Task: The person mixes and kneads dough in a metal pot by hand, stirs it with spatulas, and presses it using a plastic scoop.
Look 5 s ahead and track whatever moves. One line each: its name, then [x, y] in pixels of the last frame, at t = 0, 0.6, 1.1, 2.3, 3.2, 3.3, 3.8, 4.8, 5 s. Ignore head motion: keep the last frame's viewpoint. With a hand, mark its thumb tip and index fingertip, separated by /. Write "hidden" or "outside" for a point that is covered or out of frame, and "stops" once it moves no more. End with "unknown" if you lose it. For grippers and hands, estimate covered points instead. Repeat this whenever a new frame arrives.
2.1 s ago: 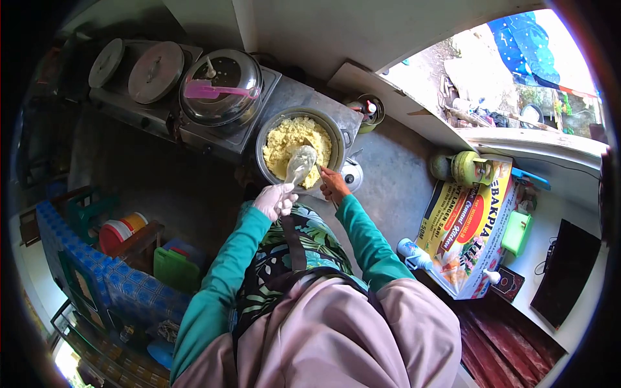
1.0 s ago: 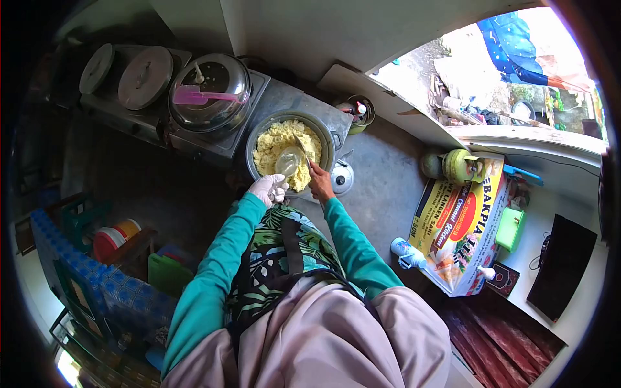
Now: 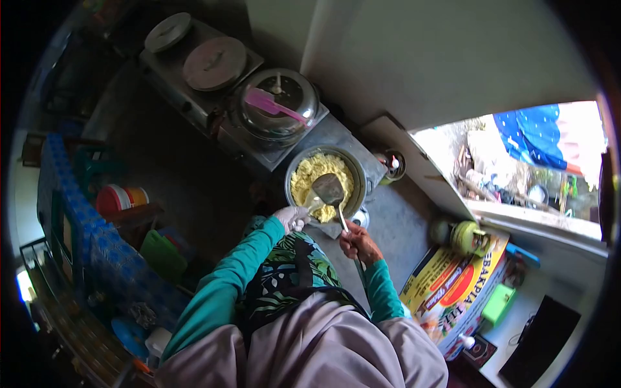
clear plastic scoop: [310, 203] hidden hidden [330, 191] [337, 186] [337, 187] [327, 167] [339, 176] [339, 180]
long metal spatula: [343, 219] [196, 82] [218, 70] [213, 73] stops
left hand: [307, 209]/[308, 213] [293, 202]/[300, 209] [285, 194]/[295, 205] [323, 195]/[332, 215] [344, 204]/[344, 207] [340, 210]/[338, 209] [337, 181]/[337, 185] [343, 195]/[342, 199] [349, 188]/[349, 193]
right hand: [346, 230]/[338, 224] [187, 99]/[190, 98] [220, 64]/[214, 70] [325, 214]/[336, 206] [351, 201]/[350, 201] [341, 209]/[345, 203] [336, 185]/[334, 184] [343, 202]/[345, 192] [344, 198]/[344, 199]

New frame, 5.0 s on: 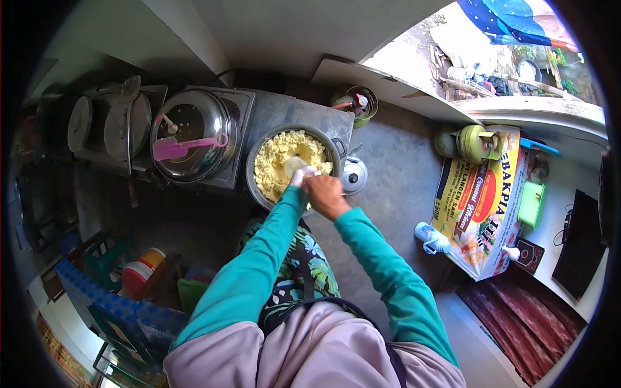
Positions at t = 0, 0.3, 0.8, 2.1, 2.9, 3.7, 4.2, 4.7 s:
clear plastic scoop: [296, 168] [294, 160] [294, 176] [283, 185] [286, 197] [282, 188] [304, 191] [302, 200]
left hand: [313, 167]/[316, 173] [314, 173]/[313, 179] [309, 195]/[307, 200] [300, 199]/[301, 203] [304, 203]/[305, 207] [295, 208]/[295, 210] [318, 198]/[320, 202] [316, 208]/[316, 212]
right hand: [309, 187]/[310, 187] [303, 183]/[303, 184] [298, 205]/[299, 200] [288, 219]/[291, 207] [291, 218]/[293, 217] [281, 217]/[283, 213] [309, 217]/[309, 216] [311, 230]/[311, 223]

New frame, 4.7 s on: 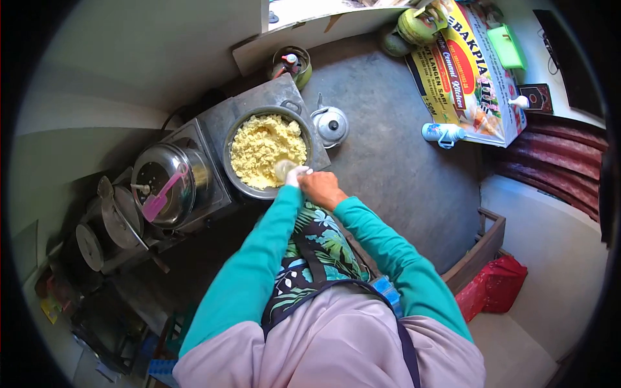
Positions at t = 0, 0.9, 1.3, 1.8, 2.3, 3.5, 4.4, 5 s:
clear plastic scoop: [285, 171] [293, 149] [295, 152] [287, 145] [291, 126] [276, 129] [270, 127] [266, 118]
left hand: [304, 169]/[307, 173] [309, 159]/[311, 163] [314, 158]/[316, 162] [303, 163]/[303, 165] [310, 130]/[314, 132] [300, 136]/[302, 137] [293, 138]/[295, 141] [297, 118]/[292, 122]
right hand: [307, 189]/[304, 184] [304, 168]/[304, 163] [315, 174]/[311, 166] [298, 174]/[299, 155] [315, 147]/[307, 140] [291, 136]/[292, 136] [281, 141]/[280, 135] [305, 140]/[294, 123]

